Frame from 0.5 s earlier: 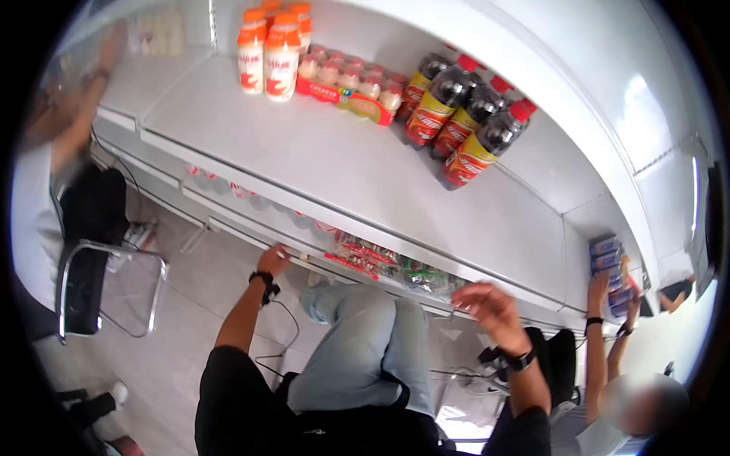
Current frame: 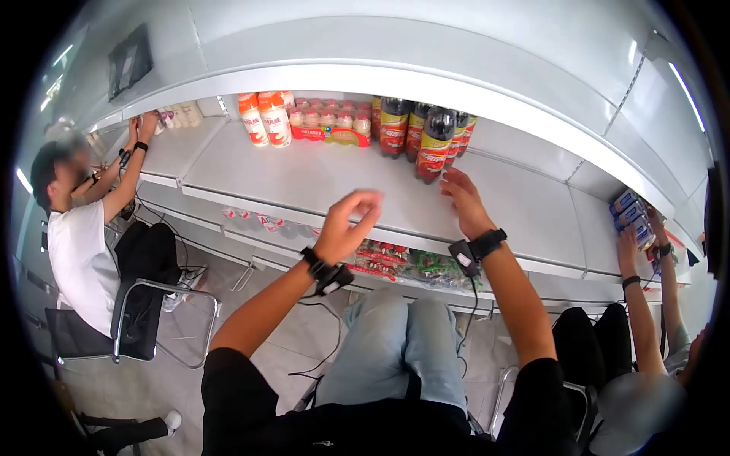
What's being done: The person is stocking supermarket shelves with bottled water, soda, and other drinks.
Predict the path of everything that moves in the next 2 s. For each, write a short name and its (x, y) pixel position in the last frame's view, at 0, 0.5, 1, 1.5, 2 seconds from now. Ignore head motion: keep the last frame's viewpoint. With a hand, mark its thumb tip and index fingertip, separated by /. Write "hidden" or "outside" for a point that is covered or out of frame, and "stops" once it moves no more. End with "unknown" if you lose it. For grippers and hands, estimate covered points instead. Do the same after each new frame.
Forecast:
dark soda bottle with red cap: (435, 145) (437, 143) (429, 191) (291, 332) (265, 320)
left hand: (378, 214)/(379, 198) (431, 174)/(416, 149) (423, 231)/(406, 187) (282, 338)/(274, 312) (260, 326)/(250, 317)
right hand: (444, 184)/(447, 170) (436, 183)/(443, 166) (412, 237)/(423, 205) (332, 338)/(325, 303) (300, 323)/(289, 302)

